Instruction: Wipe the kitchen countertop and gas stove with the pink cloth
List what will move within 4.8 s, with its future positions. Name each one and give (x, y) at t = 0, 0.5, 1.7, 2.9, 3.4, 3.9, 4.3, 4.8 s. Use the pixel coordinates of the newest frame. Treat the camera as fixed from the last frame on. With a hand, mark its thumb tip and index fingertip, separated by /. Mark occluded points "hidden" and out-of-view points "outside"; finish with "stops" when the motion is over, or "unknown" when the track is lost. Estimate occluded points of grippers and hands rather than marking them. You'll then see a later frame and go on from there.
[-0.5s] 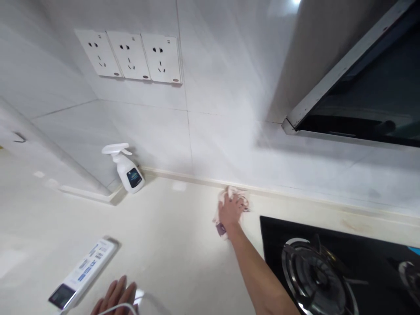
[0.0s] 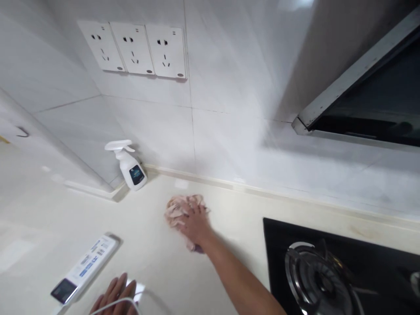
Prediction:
pink cloth: (186, 217) (252, 227) (210, 284) (166, 196) (241, 231) (184, 215) (150, 271) (134, 314)
right hand: (178, 227)/(178, 220) (246, 227)/(244, 218) (265, 283)/(267, 265) unknown

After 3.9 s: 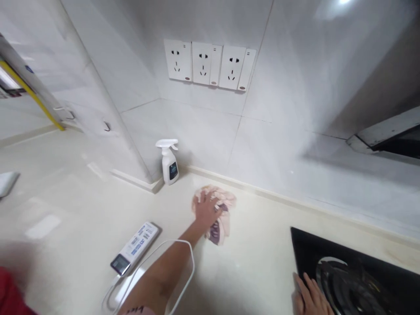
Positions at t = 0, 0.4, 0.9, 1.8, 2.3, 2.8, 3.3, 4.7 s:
pink cloth: (214, 211) (186, 258) (175, 293) outside outside (241, 283) outside outside
left hand: (220, 209)/(219, 200) (190, 257)/(191, 240) (184, 290)/(186, 270) outside outside/(182, 293) (254, 295)/(252, 271) outside/(185, 309) (208, 271)/(203, 255)
right hand: (296, 294)/(295, 273) (298, 295)/(297, 277) (298, 295)/(296, 276) (301, 294)/(298, 277) (301, 293)/(297, 276) (302, 292)/(296, 276) (301, 293)/(296, 275) outside

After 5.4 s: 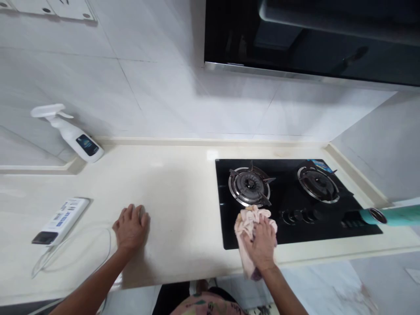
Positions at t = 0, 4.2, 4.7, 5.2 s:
pink cloth: (254, 234) (283, 175) (262, 165) (230, 162)
right hand: (246, 232)/(251, 225) (278, 172)/(281, 168) (256, 163)/(256, 157) (227, 165)/(222, 159)

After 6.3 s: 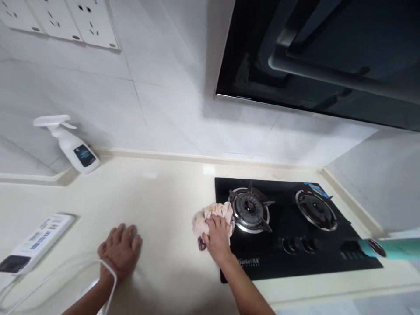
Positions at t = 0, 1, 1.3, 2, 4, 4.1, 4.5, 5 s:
pink cloth: (212, 222) (234, 263) (208, 204) (216, 254) hidden (273, 194) (281, 216) (274, 241)
right hand: (205, 234)/(205, 222) (226, 268)/(228, 257) (210, 209)/(215, 194) (211, 271)/(210, 253) unknown

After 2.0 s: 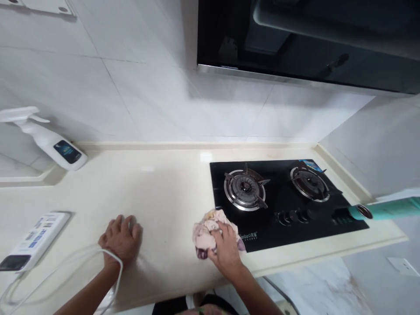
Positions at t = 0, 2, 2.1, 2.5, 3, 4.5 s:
pink cloth: (215, 234) hidden (267, 174) (275, 194) (269, 216) (238, 239)

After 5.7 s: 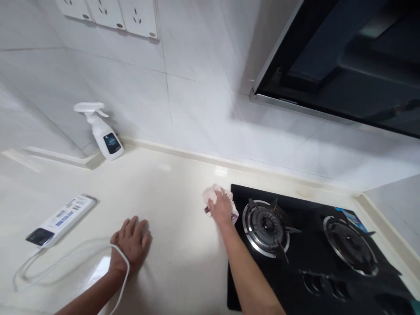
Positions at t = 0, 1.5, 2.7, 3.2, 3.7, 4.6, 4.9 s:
pink cloth: (219, 201) (209, 280) (156, 294) (154, 289) (187, 264) (56, 278) (121, 283)
left hand: (145, 232)/(144, 221) (150, 230)/(148, 220) (141, 281)/(147, 262) (130, 307)/(137, 278) (191, 309)/(196, 285) (53, 294)/(62, 277) outside/(114, 296)
right hand: (212, 200)/(216, 191) (206, 305)/(209, 282) outside/(153, 297) (211, 282)/(216, 266) (230, 285)/(240, 268) stops

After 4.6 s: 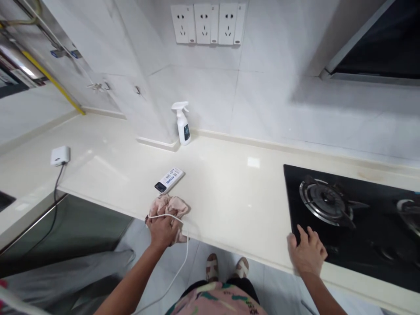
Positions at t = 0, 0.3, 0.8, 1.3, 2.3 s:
pink cloth: (169, 214) (205, 225) (244, 242) (184, 210) (260, 228)
left hand: (176, 219)/(176, 212) (207, 237)/(209, 227) (250, 262)/(255, 253) (195, 203)/(192, 199) (204, 196)/(202, 190)

